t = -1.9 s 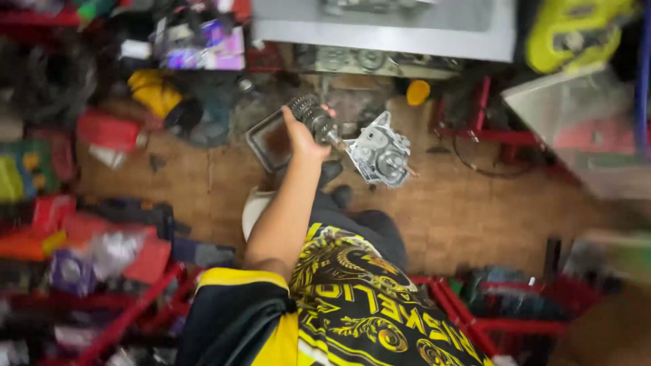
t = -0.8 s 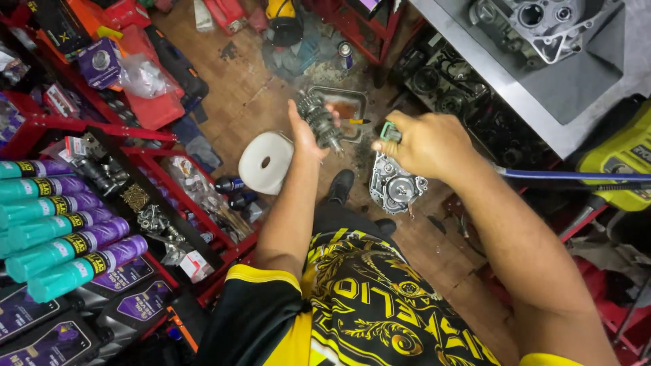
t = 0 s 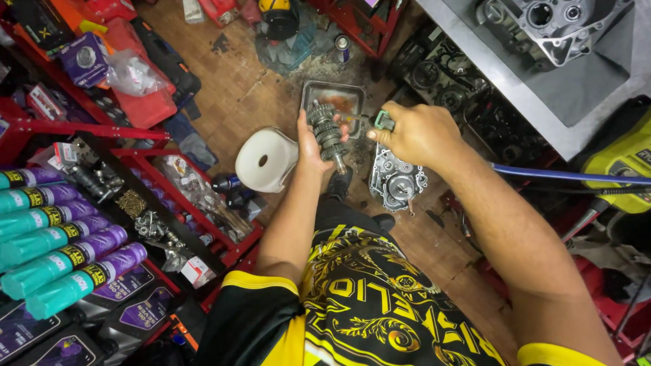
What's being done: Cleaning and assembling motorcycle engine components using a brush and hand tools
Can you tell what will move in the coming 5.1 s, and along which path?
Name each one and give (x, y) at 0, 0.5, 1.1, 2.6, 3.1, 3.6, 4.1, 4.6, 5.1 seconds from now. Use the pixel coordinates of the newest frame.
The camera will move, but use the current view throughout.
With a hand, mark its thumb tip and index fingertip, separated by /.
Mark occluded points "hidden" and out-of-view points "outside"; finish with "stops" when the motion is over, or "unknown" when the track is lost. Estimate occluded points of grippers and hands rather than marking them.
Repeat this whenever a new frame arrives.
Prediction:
thick transmission gear shaft: (327, 133) (306, 137) (314, 141) (317, 132) (339, 147) (335, 146) (328, 144) (308, 131) (314, 129)
green air blow gun with blue hose: (384, 122) (393, 133) (391, 124) (393, 178) (398, 126) (408, 105) (406, 116) (410, 126) (404, 148)
left hand: (305, 110)/(337, 114) (279, 117)/(312, 112) (287, 119)/(322, 114) (289, 115)/(323, 110) (320, 120)/(351, 123) (317, 116)/(339, 126) (306, 117)/(337, 121) (281, 117)/(314, 108) (286, 121)/(319, 109)
right hand: (371, 133)/(386, 117) (373, 150)/(391, 138) (375, 138)/(392, 130) (378, 193)/(384, 169) (378, 143)/(398, 133) (394, 122)/(412, 117) (391, 133)/(411, 128) (390, 148)/(402, 131) (388, 164)/(408, 139)

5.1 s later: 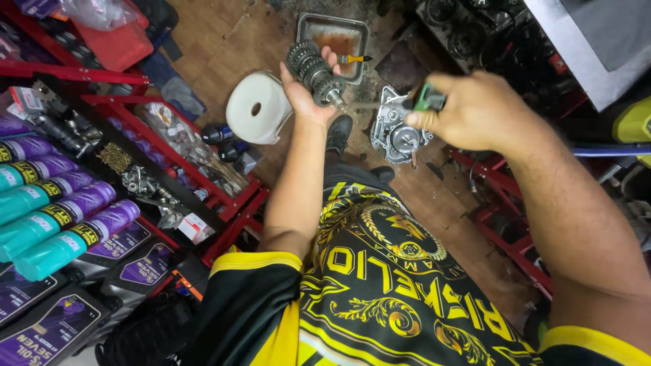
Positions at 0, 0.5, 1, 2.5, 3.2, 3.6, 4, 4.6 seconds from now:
thick transmission gear shaft: (314, 74) (332, 94) (343, 102) (319, 89) (331, 109) (323, 102) (329, 101) (336, 110)
green air blow gun with blue hose: (426, 99) (430, 73) (435, 61) (449, 108) (460, 75) (452, 114) (463, 102) (456, 125)
left hand: (282, 63)/(320, 48) (306, 64)/(344, 64) (326, 69)/(362, 76) (300, 66)/(337, 57) (332, 79)/(370, 84) (315, 80)/(351, 74) (327, 79)/(363, 77) (342, 84)/(378, 89)
right hand: (407, 118)/(430, 87) (409, 94)/(434, 86) (412, 87)/(441, 78) (435, 124)/(446, 110) (448, 102)/(465, 92) (447, 139)/(465, 131) (454, 125)/(471, 108) (453, 147)/(469, 130)

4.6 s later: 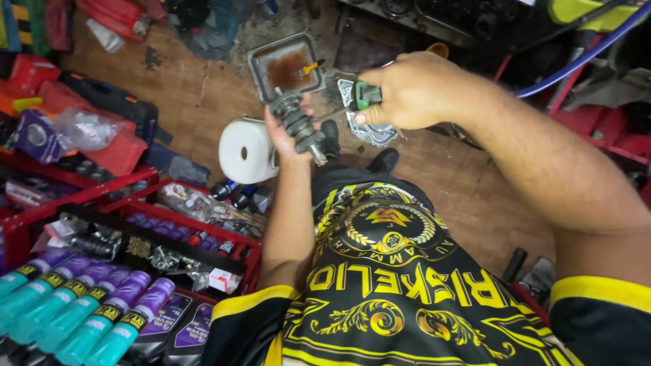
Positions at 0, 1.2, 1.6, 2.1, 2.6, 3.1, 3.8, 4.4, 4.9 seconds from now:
thick transmission gear shaft: (298, 124) (317, 141) (336, 148) (413, 27) outside outside outside outside hidden
green air blow gun with blue hose: (367, 96) (539, 178) (519, 147) (519, 147) (519, 147) (519, 147) hidden hidden hidden
left hand: (269, 106)/(302, 94) (306, 118)/(335, 118) (336, 117)/(359, 123) outside/(455, 11) outside outside (212, 134)/(210, 126) outside outside
right hand: (355, 121)/(371, 98) (517, 202)/(513, 199) (462, 208)/(464, 194) (454, 198)/(457, 182) (399, 241)/(404, 239) (419, 240)/(424, 235) (407, 223)/(407, 221) (389, 173)/(394, 173) (350, 175)/(357, 175)

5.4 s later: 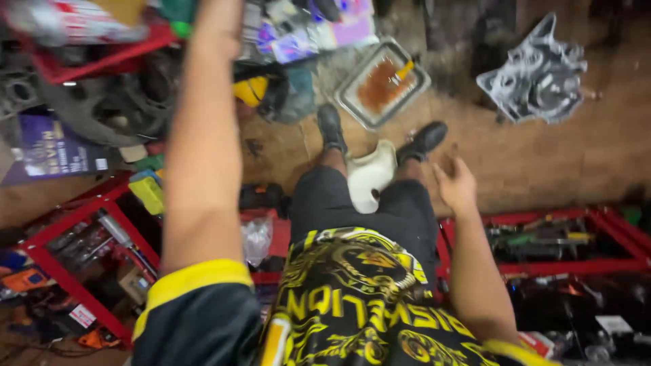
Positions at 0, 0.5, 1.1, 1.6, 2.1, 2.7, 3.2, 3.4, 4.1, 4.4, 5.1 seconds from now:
slim transmission gear shaft: hidden (340, 137) (366, 95) (373, 87) (376, 87) (371, 87) (374, 84) (373, 82) (375, 85) stops
yellow-handled brush: (404, 71) (404, 71) (398, 70) (376, 84) (384, 81) (390, 83) (382, 96) (381, 99) (394, 81) (381, 74) (379, 77)
steel cleaning tray: (382, 84) (382, 84) (382, 84) (383, 76) (382, 77) (382, 76) (378, 71) (377, 73) (379, 76) stops
left hand: outside (343, 130)/(350, 139) (372, 88)/(369, 92) (379, 92)/(372, 85) (379, 94)/(371, 82) (370, 74)/(375, 81) (375, 78)/(378, 83) (373, 78)/(377, 81) (381, 89)/(376, 83) stops
right hand: (433, 161)/(445, 153) (412, 98)/(418, 92) (395, 72)/(403, 76) (377, 86)/(378, 80) (382, 87)/(381, 83) (381, 87)/(383, 83) (378, 98)/(379, 94) (380, 101)/(378, 97) (393, 86)/(391, 81) (380, 81)/(379, 76) (379, 81)/(379, 76)

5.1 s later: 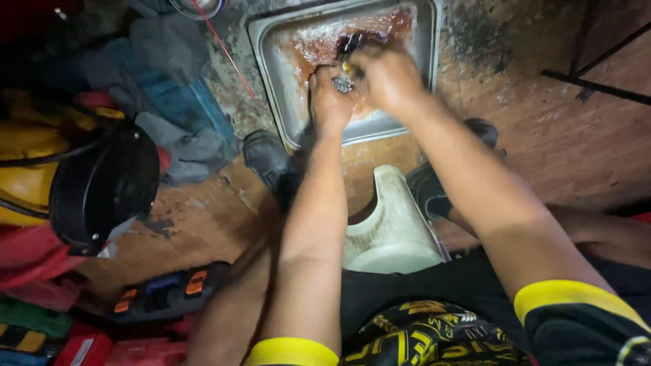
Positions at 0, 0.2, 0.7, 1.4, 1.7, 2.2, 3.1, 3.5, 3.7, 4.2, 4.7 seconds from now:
yellow-handled brush: (350, 68) (377, 56) (348, 82) (376, 50) (397, 50) (365, 61) (380, 58) (400, 50) (387, 64) (396, 55) (369, 52)
left hand: (354, 84)/(334, 71) (359, 82)/(336, 67) (353, 87)/(337, 68) (359, 80)/(339, 46) (364, 82)/(339, 67) (361, 89)/(342, 68) (362, 95)/(348, 71) (357, 82)/(350, 72) (350, 75)/(350, 60) (328, 68)/(350, 74) (330, 55)/(346, 67)
right hand: (351, 76)/(348, 64) (367, 67)/(367, 55) (353, 85)/(349, 72) (365, 56)/(366, 46) (386, 63)/(384, 51) (363, 66)/(364, 56) (371, 71)/(381, 71) (395, 62)/(391, 51) (371, 64)/(374, 52) (385, 60)/(390, 48) (361, 61)/(362, 52)

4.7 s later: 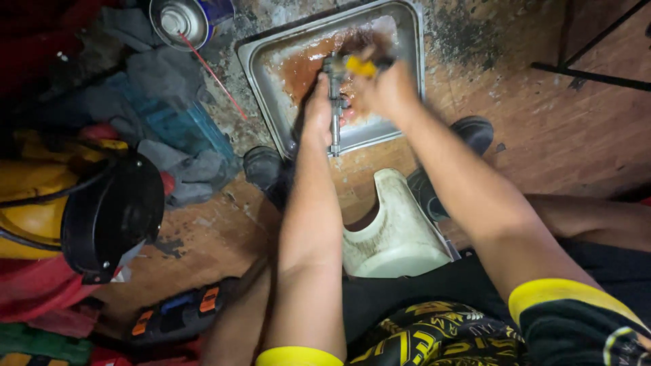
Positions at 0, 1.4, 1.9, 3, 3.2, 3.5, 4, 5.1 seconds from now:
slim transmission gear shaft: (335, 100) (325, 91) (309, 87) (331, 85) (337, 84) (347, 95) (349, 94) (334, 103)
yellow-handled brush: (360, 66) (377, 95) (360, 108) (337, 80) (374, 55) (356, 76) (377, 79) (360, 80)
left hand: (324, 72)/(340, 81) (337, 80)/(332, 78) (318, 77)/(317, 82) (347, 92)/(325, 72) (351, 93)/(341, 89) (353, 97)/(343, 90) (361, 108)/(350, 96) (352, 99)/(346, 85)
right hand: (354, 75)/(353, 67) (371, 96)/(375, 94) (351, 114)/(348, 103) (342, 83)/(338, 70) (364, 64)/(367, 55) (349, 87)/(363, 80) (371, 89)/(375, 78) (352, 86)/(351, 77)

